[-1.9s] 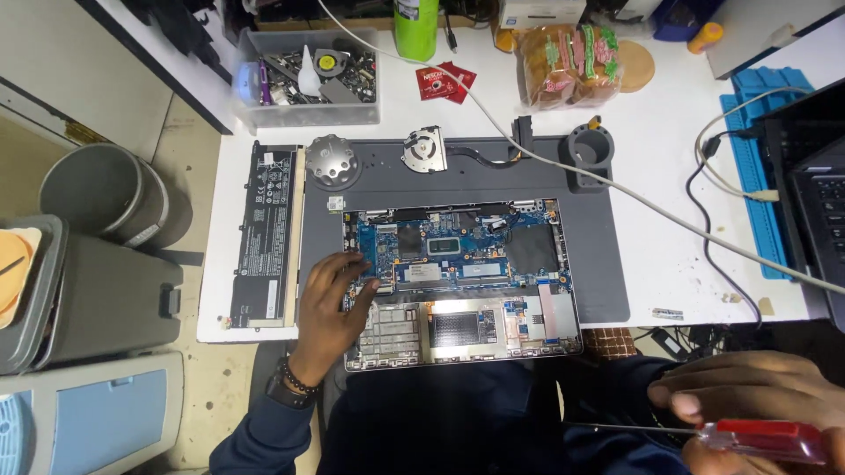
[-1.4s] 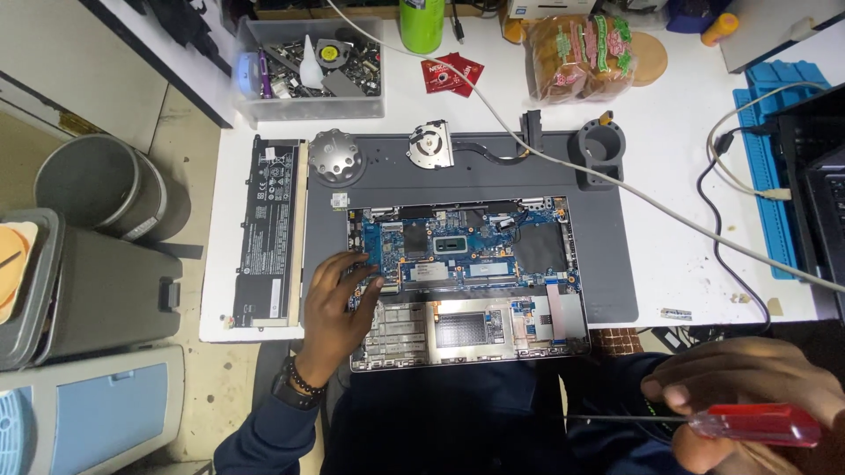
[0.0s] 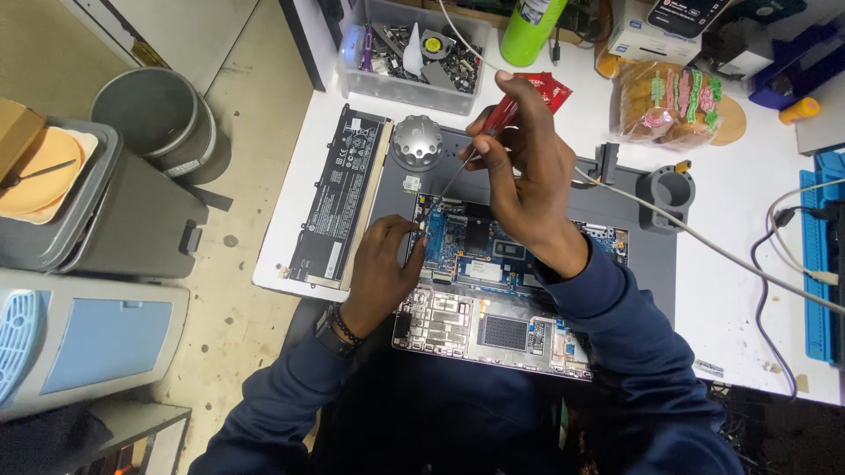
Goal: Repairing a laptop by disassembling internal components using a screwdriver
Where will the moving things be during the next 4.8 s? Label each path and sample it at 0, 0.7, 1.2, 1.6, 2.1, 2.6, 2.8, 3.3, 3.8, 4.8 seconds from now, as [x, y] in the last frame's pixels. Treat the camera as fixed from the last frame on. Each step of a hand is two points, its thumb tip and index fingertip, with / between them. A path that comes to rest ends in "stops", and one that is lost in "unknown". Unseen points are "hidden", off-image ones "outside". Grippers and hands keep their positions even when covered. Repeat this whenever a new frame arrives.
red-handled screwdriver: [486, 132] [487, 135] [453, 132] [464, 121] [458, 133] [460, 127] [449, 124] [451, 143] [457, 134] [447, 140]
left hand: [424, 240]/[417, 226] [424, 240]/[417, 226] [425, 242]/[419, 226] [426, 242]/[419, 226] [426, 242]/[421, 224] [440, 188]/[443, 149] [441, 173]/[463, 160] [448, 181]/[462, 172] [438, 181]/[442, 177] [437, 187]/[446, 163]
right hand: [485, 133]/[504, 86] [484, 139]/[499, 100] [450, 141]/[440, 101] [449, 130]/[451, 91] [449, 138]/[449, 107] [459, 124]/[451, 103] [439, 124]/[424, 97] [472, 133]/[435, 96] [443, 143]/[453, 121] [479, 123]/[449, 76]

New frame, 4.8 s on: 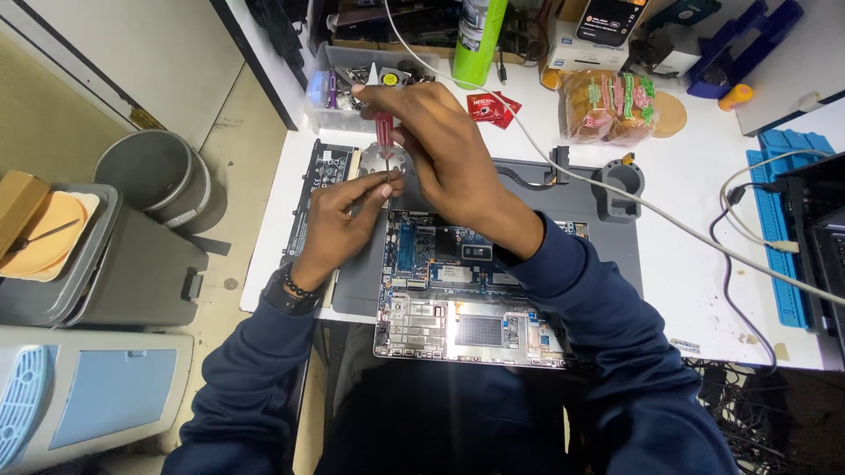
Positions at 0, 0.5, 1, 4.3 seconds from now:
red-handled screwdriver: [385, 148] [393, 146] [389, 144] [686, 439]
left hand: [390, 192]/[396, 171] [404, 189]/[390, 177] [385, 198]/[391, 190] [618, 203]/[626, 204]
right hand: [403, 128]/[365, 90] [372, 156]/[380, 103] [386, 149]/[378, 91] outside

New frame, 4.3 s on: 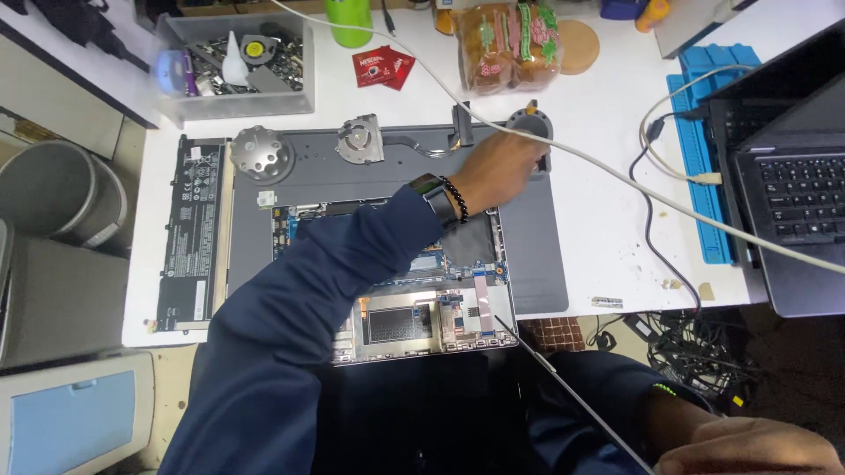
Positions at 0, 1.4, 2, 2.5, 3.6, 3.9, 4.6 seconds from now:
red-handled screwdriver: [594, 416] [417, 299] [122, 125] [145, 110] [158, 114] [155, 115] [165, 113]
left hand: [528, 161]/[536, 161] [288, 261]/[286, 237] [277, 265]/[278, 246] stops
right hand: [701, 457]/[667, 466] [428, 304]/[450, 254] [147, 140]/[82, 52] [151, 117]/[123, 51] [164, 116]/[139, 65] [162, 116]/[134, 62] [166, 118]/[150, 68]

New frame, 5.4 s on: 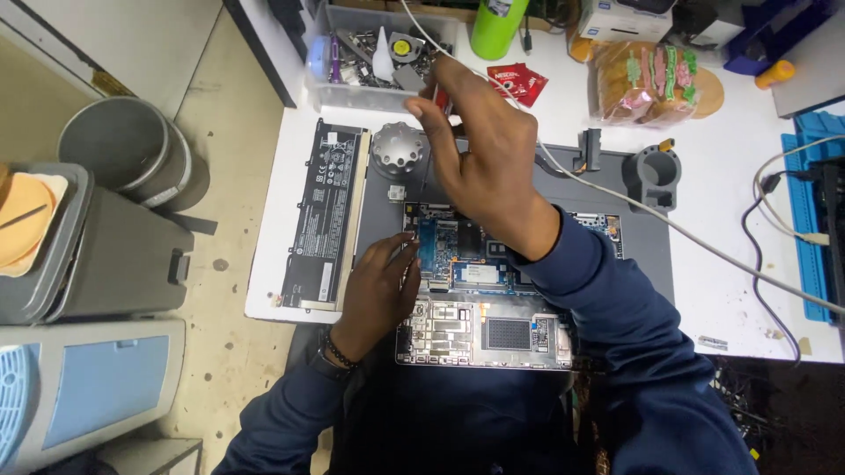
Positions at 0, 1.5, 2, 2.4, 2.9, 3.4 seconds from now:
red-handled screwdriver: [441, 103] [442, 112] [456, 107] [439, 111] [448, 115] [458, 107]
left hand: [418, 262]/[418, 244] [441, 158]/[441, 140] [452, 163]/[448, 134] [443, 165]/[429, 163] [438, 182]/[441, 165] [444, 189]/[434, 154]
right hand: [418, 102]/[430, 81] [455, 90]/[425, 35] [451, 97]/[442, 58] [443, 119]/[460, 52] [470, 110]/[476, 26] [452, 118]/[470, 64]

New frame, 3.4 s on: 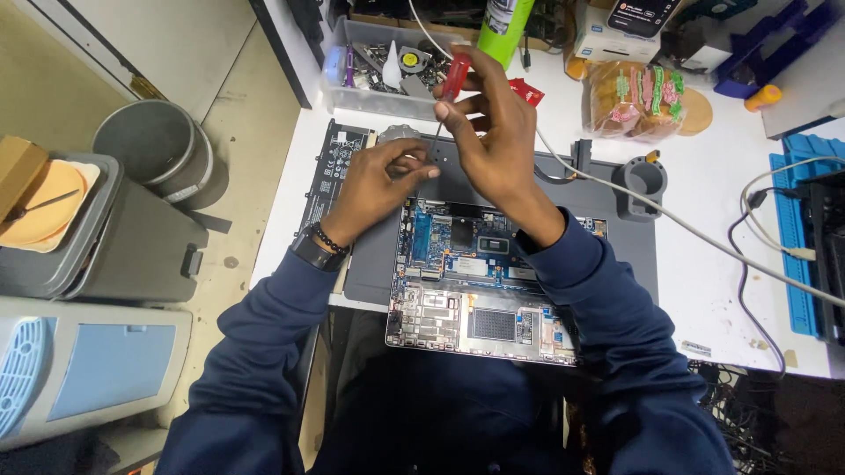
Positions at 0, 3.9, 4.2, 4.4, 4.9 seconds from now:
left hand: [436, 176]/[429, 146] [413, 251]/[401, 241] [409, 248]/[394, 250] [409, 248]/[395, 257] [412, 245]/[398, 247]
right hand: [437, 101]/[454, 55] [798, 435]/[791, 463] outside outside outside

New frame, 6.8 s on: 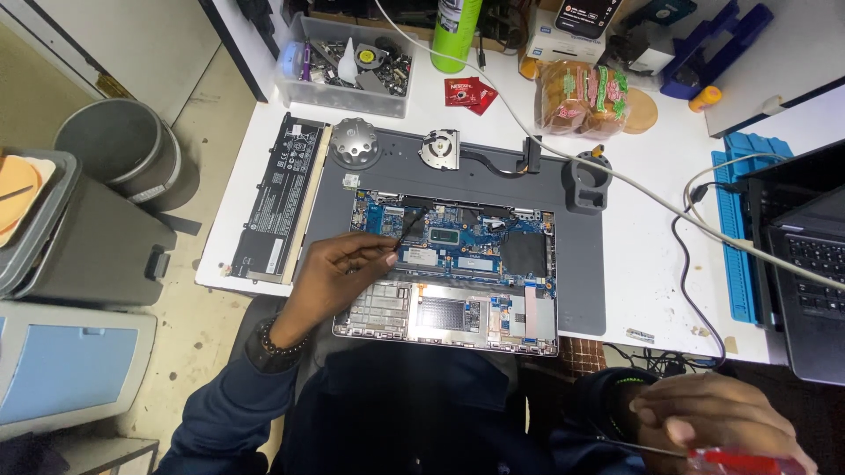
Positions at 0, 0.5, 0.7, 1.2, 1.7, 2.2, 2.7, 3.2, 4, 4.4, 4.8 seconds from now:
red-handled screwdriver: [706, 459] [557, 286] [526, 289] [510, 301] [536, 294] [542, 297] [606, 312] [706, 372] [799, 421] [821, 419] [800, 411]
thin black plastic bracket: [411, 227] [454, 288] [451, 297] [434, 283] [439, 282] [441, 283] [414, 214] [396, 170] [529, 192] [533, 195] [540, 196]
left hand: [394, 265]/[397, 242] [417, 299]/[426, 288] [419, 303]/[429, 293] [403, 274]/[408, 256] [387, 274]/[404, 259] [392, 278]/[400, 258] [402, 263]/[410, 248] [377, 173]/[377, 165] [511, 188]/[513, 179] [510, 190]/[506, 193] [518, 190]/[516, 193]
right hand: [699, 450]/[735, 425] [540, 288]/[548, 241] [485, 298]/[500, 244] [469, 296]/[480, 314] [496, 301]/[501, 310] [500, 296]/[512, 308] [577, 320]/[571, 314] [696, 367]/[675, 352] [798, 421]/[780, 403] [797, 415]/[780, 403] [783, 415]/[745, 396]

